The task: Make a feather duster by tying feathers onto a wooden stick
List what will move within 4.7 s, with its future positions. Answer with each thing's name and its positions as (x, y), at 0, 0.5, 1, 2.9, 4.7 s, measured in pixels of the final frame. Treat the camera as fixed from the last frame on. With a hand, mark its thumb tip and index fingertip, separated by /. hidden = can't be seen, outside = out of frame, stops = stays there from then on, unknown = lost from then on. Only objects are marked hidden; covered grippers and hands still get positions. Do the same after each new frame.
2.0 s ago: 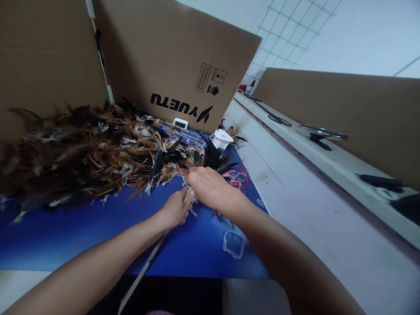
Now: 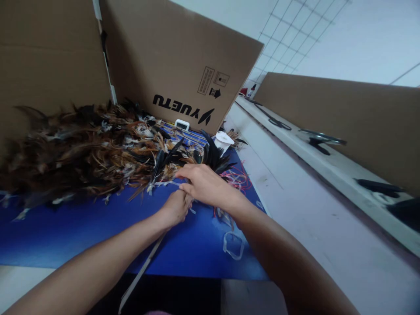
right hand: (183, 185)/(175, 180) (183, 181)/(176, 179) (199, 179)/(192, 183) (191, 183)/(183, 175) (193, 186)/(187, 184)

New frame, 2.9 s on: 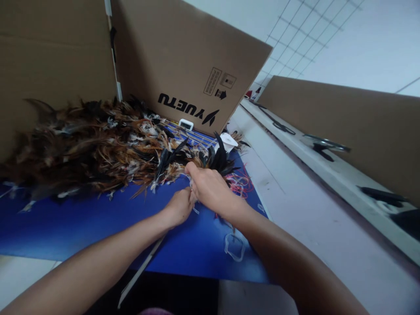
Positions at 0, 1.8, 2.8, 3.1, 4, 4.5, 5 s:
right hand: (196, 183)/(188, 174) (197, 186)/(191, 184) (201, 185)/(195, 178) (202, 185)/(196, 180) (199, 187)/(196, 180) (197, 187)/(198, 178) (199, 194)/(196, 181)

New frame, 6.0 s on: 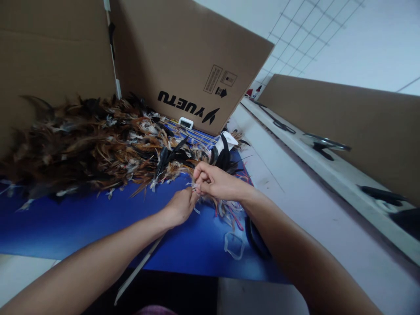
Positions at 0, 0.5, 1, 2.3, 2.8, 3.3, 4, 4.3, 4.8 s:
wooden stick with brown and black feathers tied on: (196, 186) (195, 187) (196, 188) (214, 196) (202, 192) (198, 194) (195, 193) (191, 191) (189, 191)
left hand: (200, 190)/(199, 201) (199, 191)/(198, 201) (200, 191)/(199, 201) (195, 207)/(195, 209) (197, 199)/(191, 209) (196, 195)/(189, 208) (197, 198)/(189, 209) (194, 198)/(187, 209) (193, 198)/(186, 210)
right hand: (201, 188)/(196, 180) (201, 191)/(194, 183) (205, 190)/(195, 184) (223, 220)/(221, 205) (218, 213)/(218, 198) (209, 209)/(207, 199) (202, 191)/(194, 192) (200, 189)/(192, 187) (197, 192)/(190, 191)

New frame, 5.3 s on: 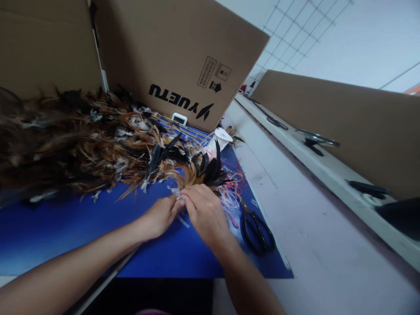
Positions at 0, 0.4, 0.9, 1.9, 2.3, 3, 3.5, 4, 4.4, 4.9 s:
right hand: (186, 196)/(180, 195) (189, 194)/(182, 196) (186, 196)/(180, 197) (187, 196)/(183, 191) (185, 199)/(186, 190) (184, 199)/(187, 189) (185, 198)/(189, 187) (186, 203)/(186, 192) (187, 203)/(182, 200) (186, 207)/(183, 197)

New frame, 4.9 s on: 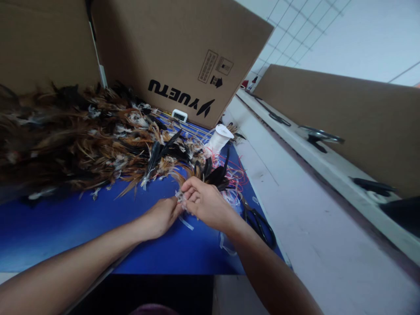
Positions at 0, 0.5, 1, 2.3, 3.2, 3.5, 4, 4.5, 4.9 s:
right hand: (186, 204)/(183, 194) (188, 206)/(181, 196) (189, 206)/(178, 203) (189, 209)/(177, 202) (192, 209)/(177, 198) (193, 214)/(176, 192) (195, 214)/(170, 190) (195, 207)/(192, 188) (184, 200)/(185, 199)

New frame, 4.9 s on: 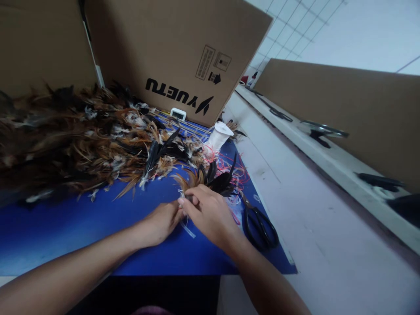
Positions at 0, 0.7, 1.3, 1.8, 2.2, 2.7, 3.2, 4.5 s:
left hand: (189, 209)/(183, 220) (186, 204)/(180, 217) (190, 203)/(183, 215) (189, 201)/(185, 215) (190, 198)/(186, 209) (188, 197)/(181, 210) (190, 199)/(183, 211) (175, 187)/(172, 199)
right hand: (182, 200)/(184, 199) (187, 214)/(186, 212) (188, 207)/(188, 209) (187, 203)/(189, 210) (185, 202)/(184, 206) (183, 199)/(183, 208) stops

